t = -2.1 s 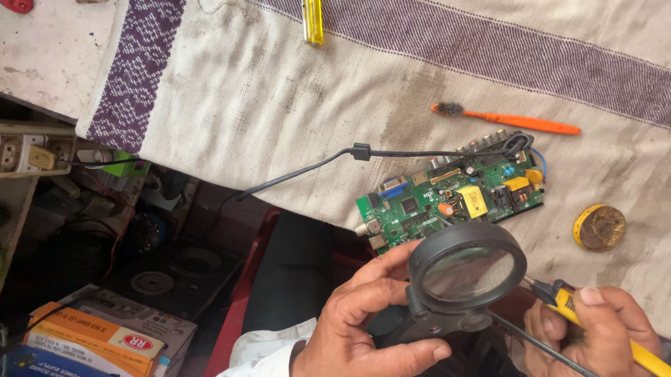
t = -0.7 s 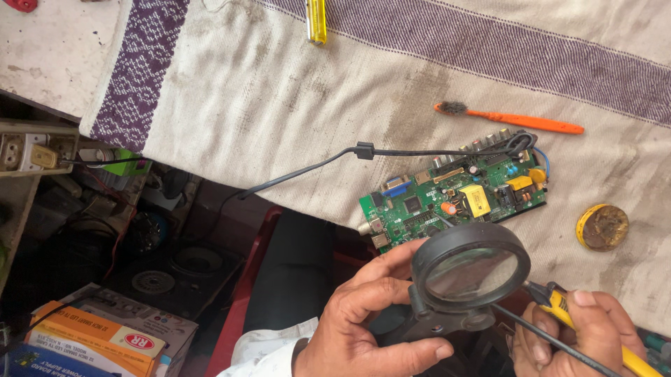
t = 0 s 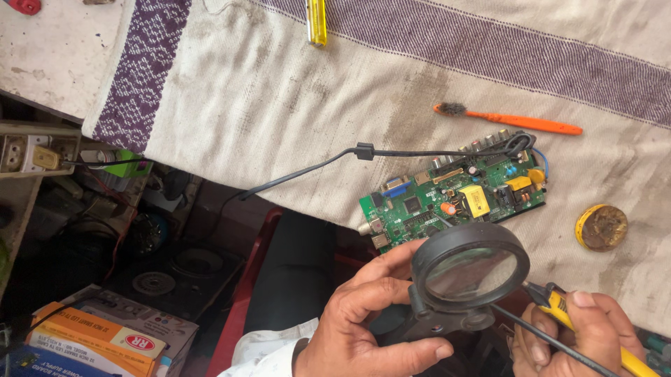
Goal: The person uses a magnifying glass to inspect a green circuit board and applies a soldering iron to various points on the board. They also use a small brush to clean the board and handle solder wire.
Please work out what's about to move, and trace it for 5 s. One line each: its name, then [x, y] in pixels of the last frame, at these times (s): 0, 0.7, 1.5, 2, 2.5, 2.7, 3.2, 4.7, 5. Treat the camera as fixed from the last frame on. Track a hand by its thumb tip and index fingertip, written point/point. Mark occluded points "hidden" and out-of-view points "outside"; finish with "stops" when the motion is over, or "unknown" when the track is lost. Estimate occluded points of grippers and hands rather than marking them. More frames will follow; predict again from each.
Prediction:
yellow soldering iron: [546, 296] [547, 297] [547, 298] [546, 297] [546, 296] [545, 295] [552, 304] [584, 326] [573, 299]
right hand: [581, 299]/[578, 309] [579, 301]/[576, 314] [584, 303]/[569, 315] [580, 302]/[575, 316] [576, 302]/[565, 319] [578, 306]/[578, 309] [584, 308]/[564, 348] [617, 347]/[604, 322] [612, 327]/[597, 299]

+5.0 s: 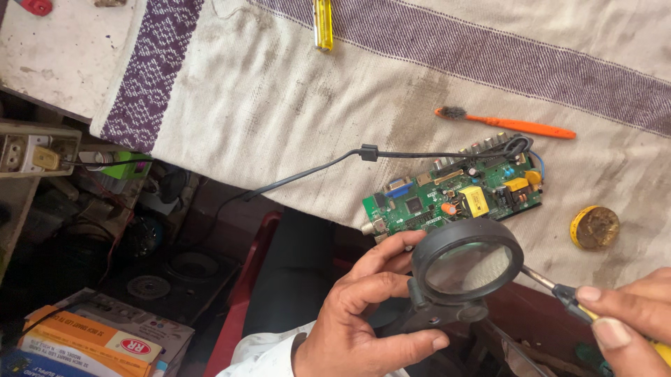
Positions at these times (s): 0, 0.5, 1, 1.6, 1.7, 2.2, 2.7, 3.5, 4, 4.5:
yellow soldering iron: [568, 297] [545, 280] [542, 278] [544, 266] [547, 261] [548, 244] [553, 249] [553, 265] [615, 270] [569, 283]
right hand: [605, 324]/[591, 297] [572, 298]/[565, 277] [571, 294]/[562, 272] [571, 287]/[567, 257] [572, 281]/[569, 251] [580, 256]/[570, 232] [586, 267]/[573, 240] [584, 288]/[573, 258] [629, 296]/[619, 266] [606, 315]/[594, 286]

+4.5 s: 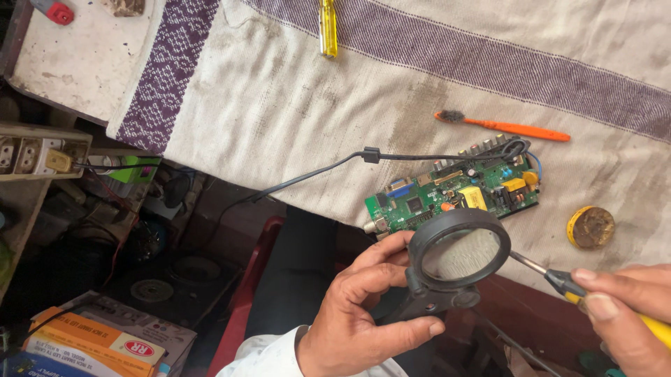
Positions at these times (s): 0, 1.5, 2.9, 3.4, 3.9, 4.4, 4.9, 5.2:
yellow soldering iron: [562, 283] [548, 275] [535, 274] [551, 279] [546, 274] stops
right hand: [597, 313]/[586, 285] [573, 299]/[570, 278] [557, 302]/[553, 274] [573, 309]/[581, 280] [572, 306]/[578, 278] stops

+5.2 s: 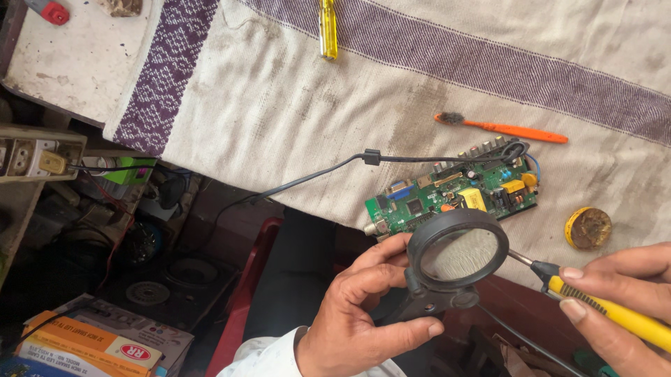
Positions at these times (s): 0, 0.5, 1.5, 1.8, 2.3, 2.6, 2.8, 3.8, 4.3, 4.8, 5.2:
black magnifying glass: [449, 276] [448, 277] [421, 263] [417, 253] [423, 255] stops
yellow soldering iron: [545, 272] [550, 277] [656, 339] [661, 339] outside outside outside [659, 361] outside outside outside
left hand: [431, 336]/[424, 289] [432, 336]/[430, 287] [423, 315]/[426, 271] [424, 303]/[424, 247] [429, 301]/[436, 262] [427, 300]/[435, 258] [427, 300]/[436, 261] [429, 303]/[440, 268] [425, 300]/[433, 261] stops
right hand: [572, 302]/[575, 277] [574, 314]/[573, 298] outside outside [661, 376]/outside outside outside outside outside [670, 307]/outside outside

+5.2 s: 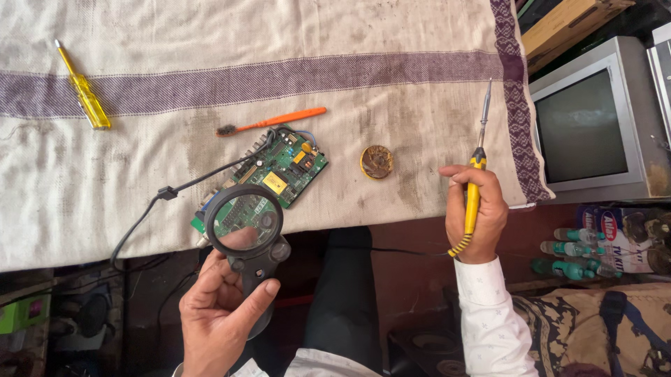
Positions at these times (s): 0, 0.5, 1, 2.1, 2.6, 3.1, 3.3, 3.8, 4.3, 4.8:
yellow soldering iron: [478, 158] [473, 161] [464, 167] [481, 161] [478, 163] [485, 163] [473, 168] [480, 162] [453, 161] [431, 173]
right hand: [455, 178]/[459, 178] [451, 182]/[455, 180] [443, 187]/[446, 187] [456, 179]/[461, 175] [454, 181]/[459, 178] [460, 181]/[466, 178] [449, 187]/[455, 186] [439, 181]/[457, 175] [422, 182]/[437, 180] [402, 189]/[415, 193]

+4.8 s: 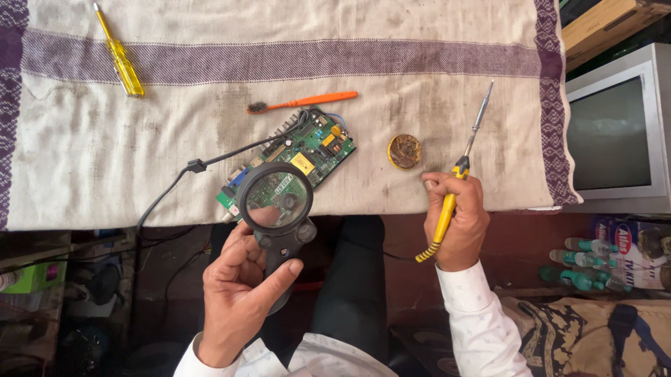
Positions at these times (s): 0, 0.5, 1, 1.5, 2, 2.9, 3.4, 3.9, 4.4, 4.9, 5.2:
black magnifying glass: [279, 229] [415, 227] [449, 212] [453, 212] [454, 212] [404, 222] [294, 237] [287, 237] [293, 239] [282, 242] [286, 240]
yellow soldering iron: [462, 167] [499, 168] [523, 171] [503, 181] [503, 178] [500, 174] [460, 197] [449, 203] [445, 193] [474, 211] [463, 204]
left hand: [296, 267]/[284, 229] [408, 279]/[393, 248] [449, 252]/[438, 226] [453, 252]/[442, 222] [453, 252]/[443, 220] [405, 268]/[392, 237] [296, 284]/[283, 257] [279, 283]/[272, 246] [282, 284]/[276, 250] [297, 277]/[285, 247] [300, 279]/[287, 244]
right hand: [429, 181]/[444, 186] [460, 178]/[474, 184] [522, 205]/[530, 180] [518, 201]/[513, 189] [518, 198]/[511, 188] [514, 208]/[508, 194] [478, 212]/[477, 205] [460, 202]/[462, 200] [439, 202]/[441, 202] [491, 208]/[492, 212] [480, 205]/[480, 206]

